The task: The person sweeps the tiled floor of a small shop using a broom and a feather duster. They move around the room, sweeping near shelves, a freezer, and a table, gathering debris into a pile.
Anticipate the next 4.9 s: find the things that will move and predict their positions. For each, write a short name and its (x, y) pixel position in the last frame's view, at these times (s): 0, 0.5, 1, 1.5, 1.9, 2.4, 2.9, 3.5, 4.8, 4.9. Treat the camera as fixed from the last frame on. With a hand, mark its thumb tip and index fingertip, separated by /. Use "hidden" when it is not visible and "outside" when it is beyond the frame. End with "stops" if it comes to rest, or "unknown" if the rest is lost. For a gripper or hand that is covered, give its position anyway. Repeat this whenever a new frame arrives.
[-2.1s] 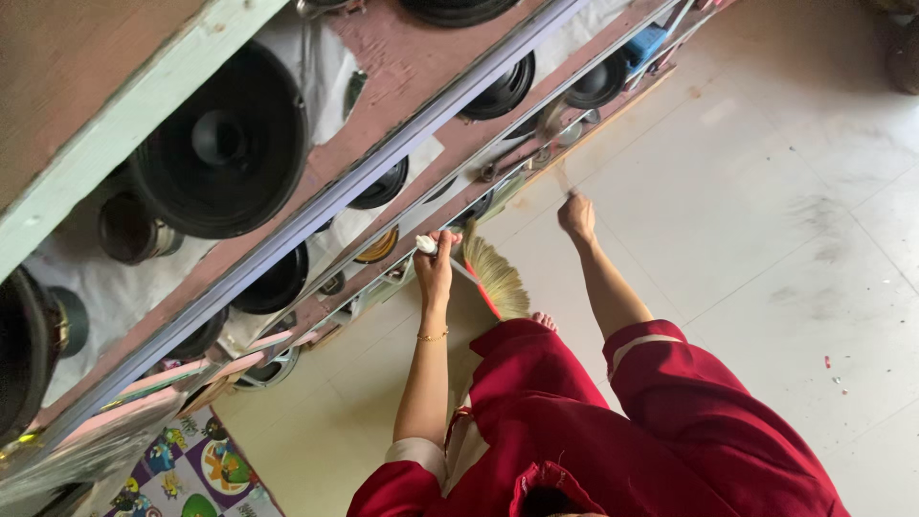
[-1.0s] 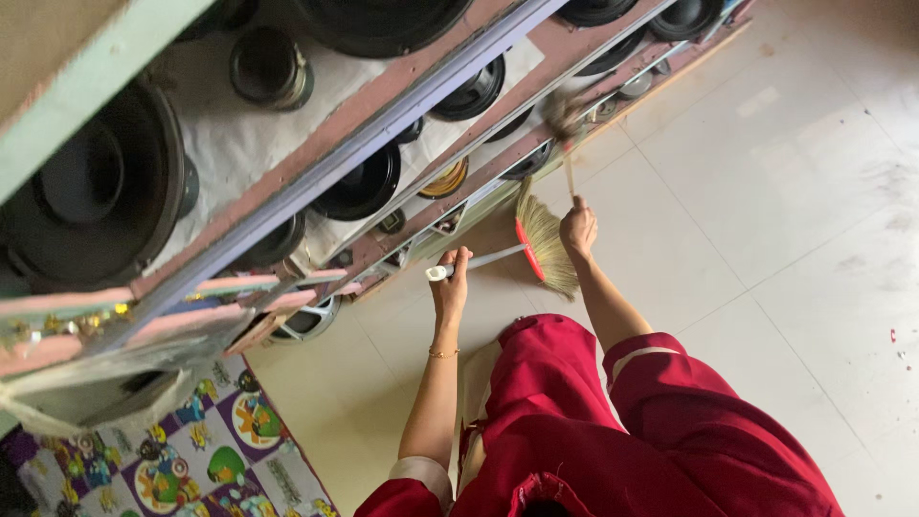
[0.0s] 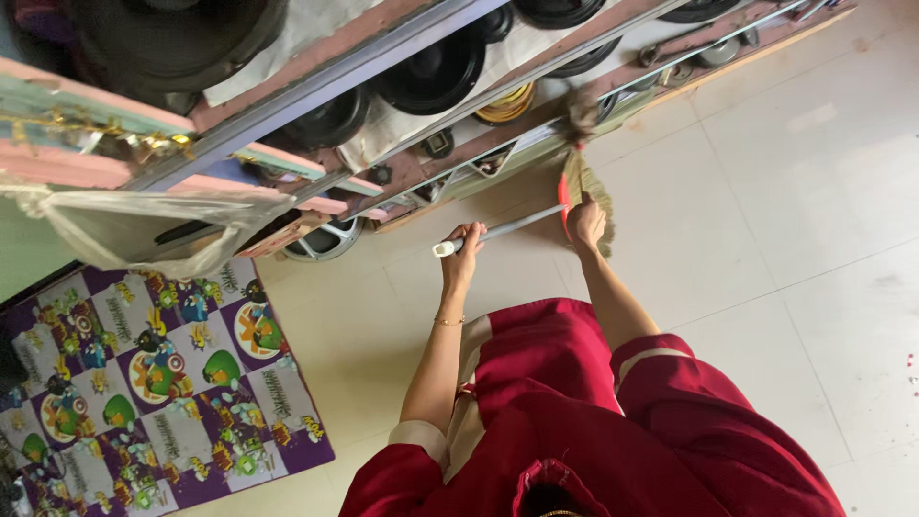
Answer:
grass broom with red head and grey handle: (559, 208) (481, 246) (477, 247) (472, 251) (478, 249) (520, 229) (582, 200) (620, 181) (781, 85) (794, 83)
feather duster with wooden handle: (580, 142) (468, 155) (416, 176) (397, 207) (524, 173) (618, 133) (585, 124) (655, 93) outside outside
left hand: (475, 225)/(482, 236) (407, 260)/(415, 272) (408, 266)/(416, 275) (406, 273)/(412, 282) (412, 265)/(417, 274) (470, 219)/(472, 226) (563, 170)/(558, 176) (623, 131)/(610, 140) outside outside
right hand: (584, 206)/(581, 191) (487, 192)/(485, 181) (448, 223)/(442, 206) (445, 242)/(437, 228) (524, 225)/(525, 223) (596, 185)/(594, 178) (620, 172)/(615, 164) (672, 146)/(666, 129) (871, 51)/(869, 38) (885, 42)/(886, 28)

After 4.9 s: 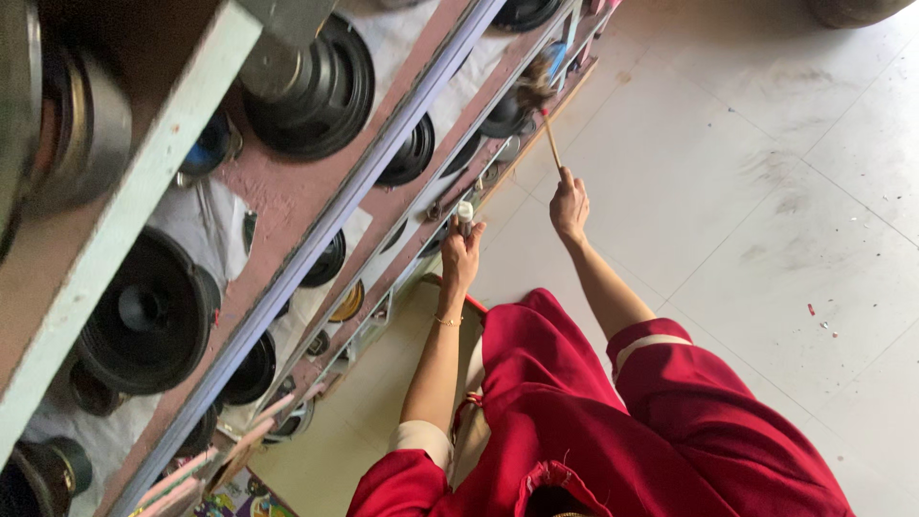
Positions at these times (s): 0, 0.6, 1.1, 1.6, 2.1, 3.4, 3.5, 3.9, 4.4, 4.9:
grass broom with red head and grey handle: (471, 302) (484, 262) (486, 244) (516, 224) (511, 202) (495, 218) (493, 216) (494, 219) stops
feather duster with wooden handle: (544, 111) (560, 59) (610, 97) (666, 35) (629, 35) (678, 44) (729, 4) outside (714, 8) outside
left hand: (482, 224)/(469, 218) (499, 191)/(488, 197) (510, 169)/(499, 173) (543, 148)/(529, 148) (571, 139)/(555, 135) (561, 147)/(545, 155) stops
right hand: (562, 185)/(559, 173) (566, 112)/(566, 105) (624, 147)/(622, 136) (632, 89)/(630, 86) (626, 92)/(622, 88) (653, 91)/(652, 88) (663, 81)/(665, 76) (611, 95)/(605, 83) (660, 88)/(661, 81) (638, 78)/(634, 66)

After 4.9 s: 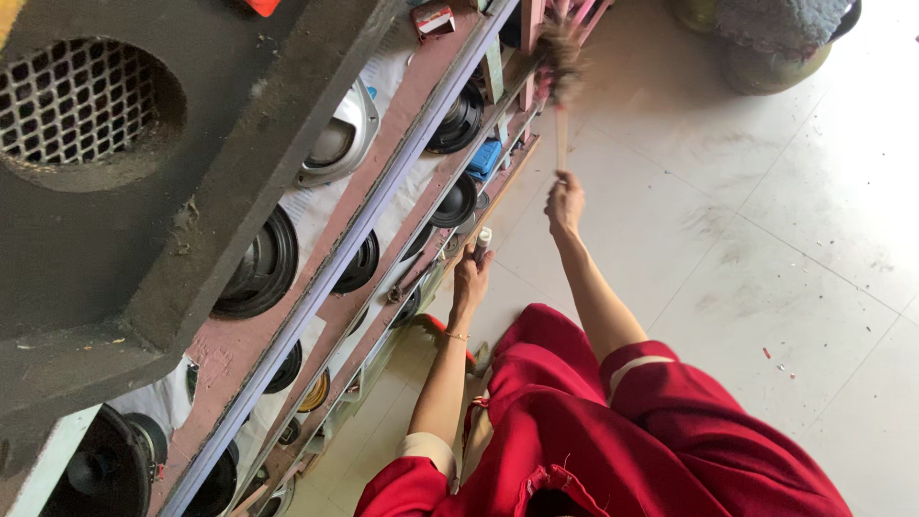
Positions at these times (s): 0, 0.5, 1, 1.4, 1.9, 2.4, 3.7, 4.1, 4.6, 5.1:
grass broom with red head and grey handle: (437, 325) (436, 324) (439, 324) (431, 337) (432, 347) (423, 349) (422, 358) (422, 358) (427, 353) (422, 361)
feather duster with wooden handle: (561, 103) (542, 124) (579, 113) (560, 68) (578, 32) (588, 37) (643, 37) (618, 43) (583, 76) (514, 106)
left hand: (491, 253)/(478, 255) (491, 253)/(478, 246) (492, 248)/(478, 245) (481, 252)/(464, 243) (484, 260)/(470, 254) (475, 251)/(461, 251) (479, 260)/(464, 261) (478, 260)/(462, 256) (482, 259)/(467, 254) (474, 265)/(461, 264)
right hand: (556, 183)/(553, 172) (567, 196)/(565, 186) (563, 196)/(560, 188) (611, 170)/(611, 148) (640, 137)/(632, 92) (629, 146)/(624, 107) (626, 161)/(643, 125) (602, 172)/(603, 139) (593, 183)/(591, 156) (591, 201)/(582, 170)

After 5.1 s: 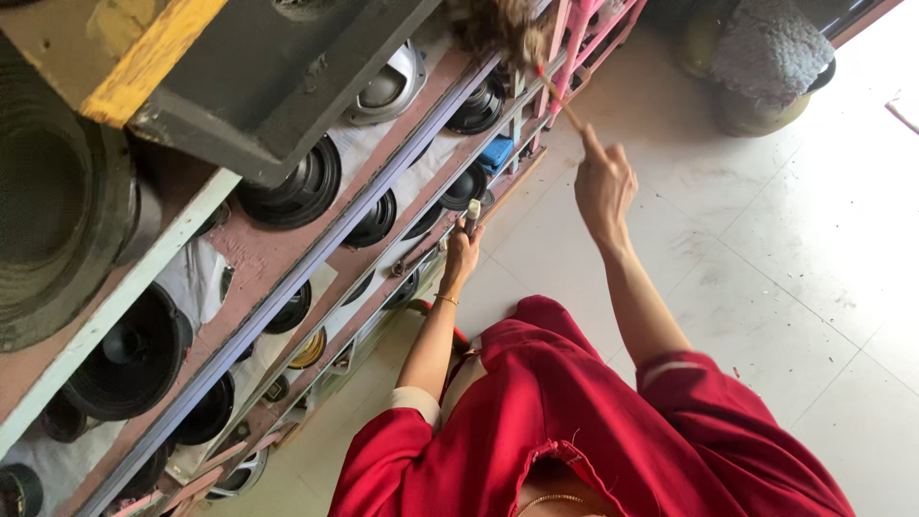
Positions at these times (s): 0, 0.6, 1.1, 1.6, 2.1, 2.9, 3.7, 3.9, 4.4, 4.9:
grass broom with red head and grey handle: (425, 307) (442, 335) (433, 339) (434, 337) (439, 347) (402, 337) (338, 423) (331, 440) (352, 511) outside
feather duster with wooden handle: (538, 69) (507, 29) (536, 87) (614, 88) (596, 99) (537, 147) (478, 236) (455, 240) (471, 270) (351, 357)
left hand: (483, 225)/(471, 225) (462, 236)/(446, 226) (448, 244)/(433, 236) (456, 240)/(443, 234) (462, 236)/(449, 235) (452, 257)/(442, 260) (390, 331)/(377, 329) (382, 345)/(371, 343) (363, 398)/(352, 398) (335, 437)/(325, 435)
right hand: (592, 157)/(587, 128) (546, 137)/(540, 107) (564, 187)/(560, 162) (593, 188)/(601, 166) (584, 167)/(587, 154) (538, 187)/(534, 178) (501, 262)/(498, 243) (462, 278)/(456, 258) (470, 291)/(465, 271) (384, 392)/(367, 373)

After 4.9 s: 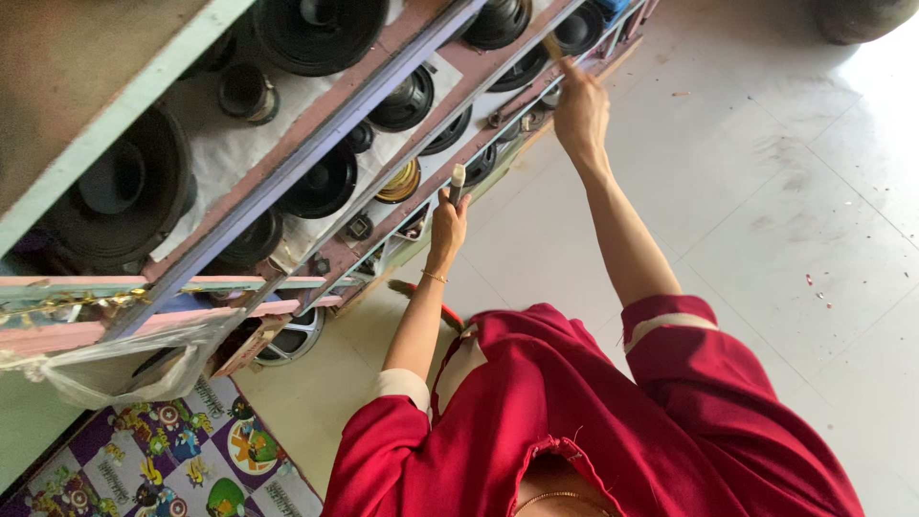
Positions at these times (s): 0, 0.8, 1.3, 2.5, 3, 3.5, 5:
grass broom with red head and grey handle: (445, 312) (383, 316) (370, 344) (334, 411) (324, 412) (323, 433) outside
feather duster with wooden handle: (547, 34) (432, 84) hidden (373, 251) (318, 299) (343, 342) (251, 450)
left hand: (467, 196)/(453, 198) (410, 228)/(400, 223) (391, 257)/(380, 251) (341, 374)/(336, 371) (314, 382)/(326, 383) (321, 400)/(334, 411) (244, 484)/(252, 490)
right hand: (568, 89)/(557, 61) (471, 152)/(457, 125) (462, 161)/(447, 136) (403, 294)/(400, 285) (355, 341)/(355, 329) (354, 397)/(354, 393) outside

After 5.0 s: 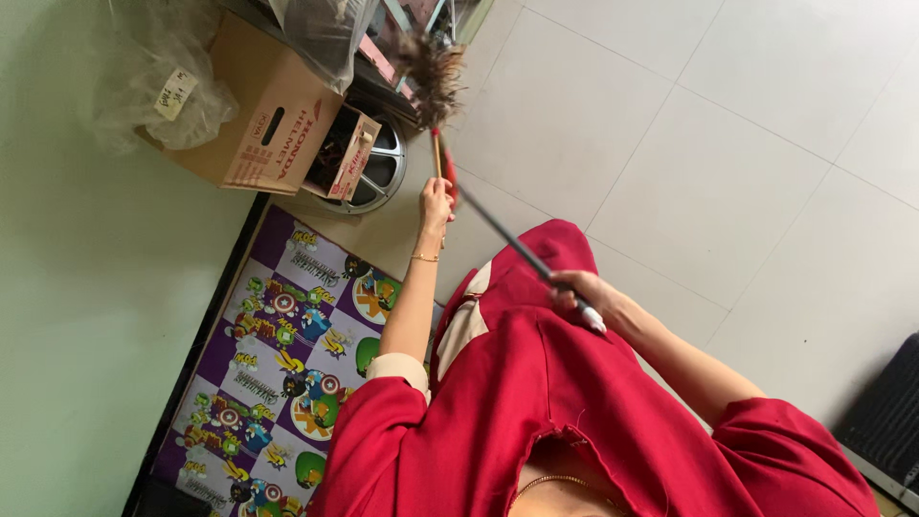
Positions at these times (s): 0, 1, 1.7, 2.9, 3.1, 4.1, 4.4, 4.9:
grass broom with red head and grey handle: (471, 203) (577, 143) (744, 169) outside (869, 446) outside outside outside
feather duster with wooden handle: (435, 131) (493, 182) (614, 156) (866, 136) (914, 142) outside outside outside
left hand: (439, 177)/(449, 186) (492, 226)/(499, 233) (584, 205)/(589, 202) (792, 164)/(789, 169) (840, 170)/(837, 175) outside outside outside
right hand: (549, 275)/(555, 288) (589, 252)/(584, 256) (721, 247)/(722, 249) (788, 414)/(782, 414) (824, 396)/(816, 397) outside/(911, 423) outside outside

